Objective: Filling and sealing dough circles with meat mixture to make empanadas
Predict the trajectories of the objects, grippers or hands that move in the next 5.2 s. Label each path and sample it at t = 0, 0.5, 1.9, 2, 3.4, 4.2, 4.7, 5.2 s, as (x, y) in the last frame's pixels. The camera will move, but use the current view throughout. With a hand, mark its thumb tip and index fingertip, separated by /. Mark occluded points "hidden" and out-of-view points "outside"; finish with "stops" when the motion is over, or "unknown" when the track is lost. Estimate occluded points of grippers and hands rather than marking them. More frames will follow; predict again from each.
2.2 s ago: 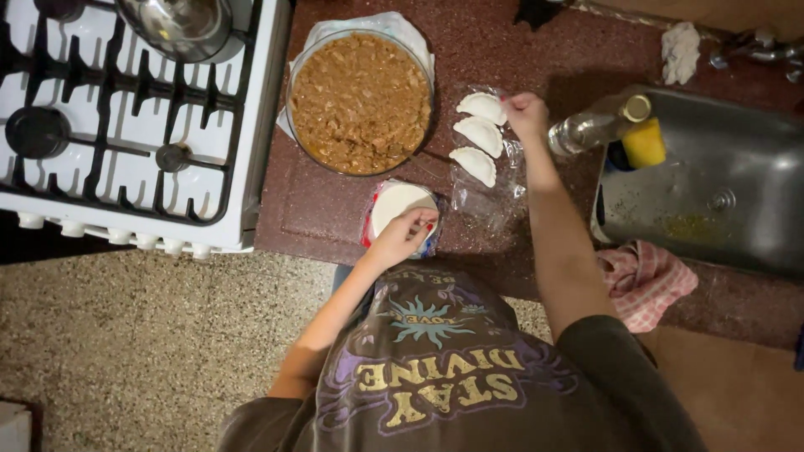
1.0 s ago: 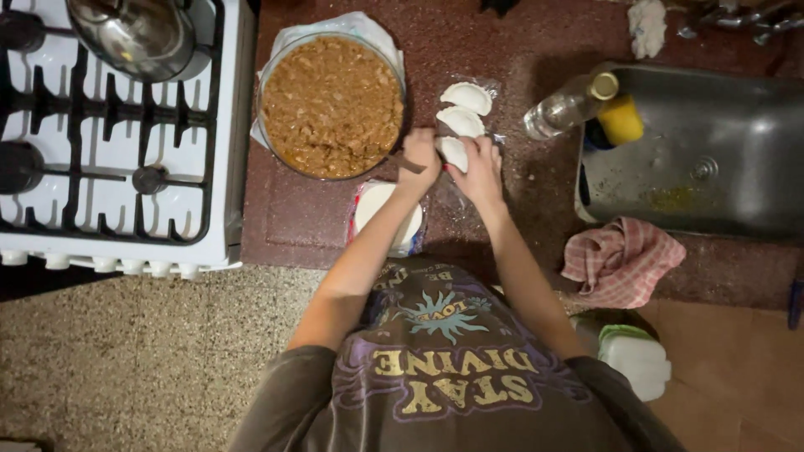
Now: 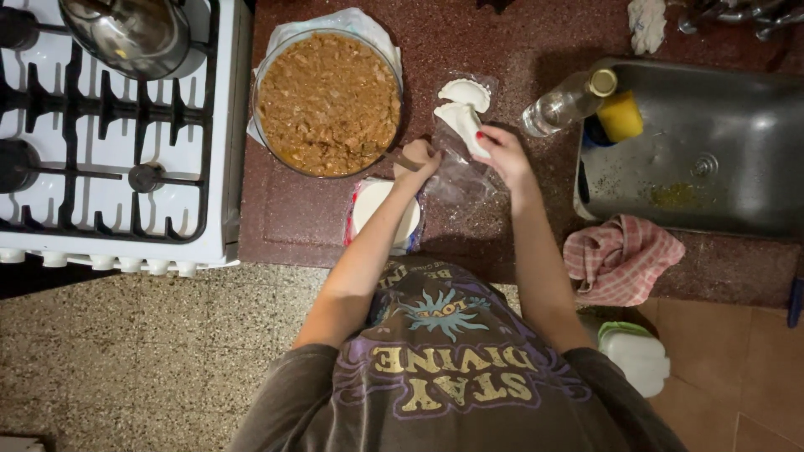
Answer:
white crimped empanada: (475, 139) (451, 148) (460, 151) stops
left hand: (441, 155)/(437, 160) (431, 157)/(428, 159) (436, 126)/(430, 123) (436, 126)/(430, 122) (434, 165)/(418, 157) (450, 209)/(439, 194) (436, 217)/(435, 203) (436, 210)/(458, 189)
right hand: (478, 136)/(483, 127) (459, 158)/(454, 144) (456, 129)/(456, 101) (456, 127)/(455, 100) (492, 164)/(505, 160) (505, 171)/(503, 163) (481, 173)/(492, 164) (480, 197)/(482, 179)

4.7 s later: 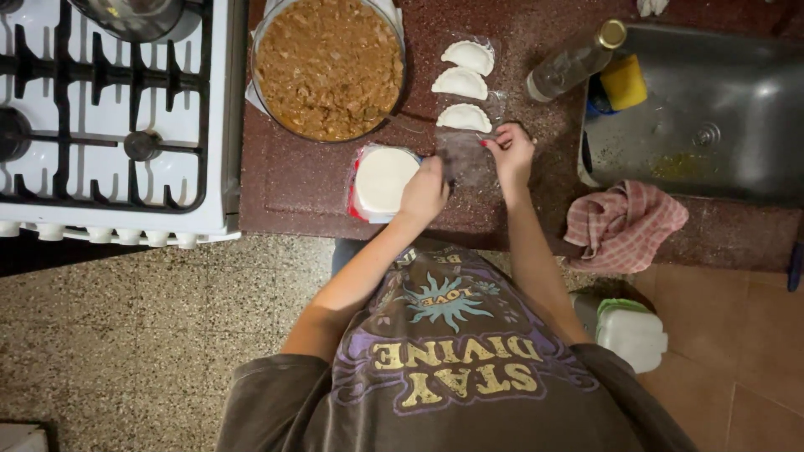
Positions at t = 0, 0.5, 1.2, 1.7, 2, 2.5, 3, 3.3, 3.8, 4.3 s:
left hand: (443, 184)/(442, 169) (442, 179)/(464, 157) (440, 176)/(463, 155) (442, 171)/(463, 156) (445, 169)/(465, 156) (439, 169)/(459, 151) (441, 159)/(453, 144) (443, 163)/(456, 145) (410, 206)/(427, 187) (355, 197)/(362, 180)
right hand: (487, 141)/(498, 131) (487, 165)/(489, 146) (466, 136)/(458, 106) (466, 119)/(454, 95) (464, 121)/(461, 94) (448, 143)/(460, 104) (450, 142)/(459, 103) (455, 139)/(463, 105) (444, 110)/(454, 78) (453, 114)/(468, 78)

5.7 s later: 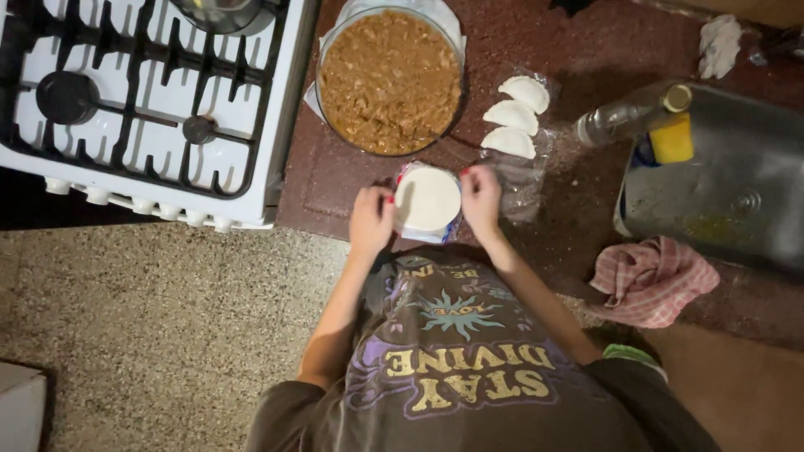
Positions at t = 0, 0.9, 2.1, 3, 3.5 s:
round white dough disc: (427, 198) (421, 203) (424, 226) (459, 224) (413, 218)
clear plastic dough separator film: hidden hidden (455, 230) (470, 230) (544, 192)
left hand: (389, 199)/(390, 196) (400, 195)/(402, 180) (412, 217)/(429, 194) (456, 217)/(462, 194) (400, 214)/(409, 195)
right hand: (464, 171)/(465, 171) (415, 175)/(415, 171) (484, 223)/(488, 219) (477, 221)/(479, 221) (599, 181)/(599, 183)

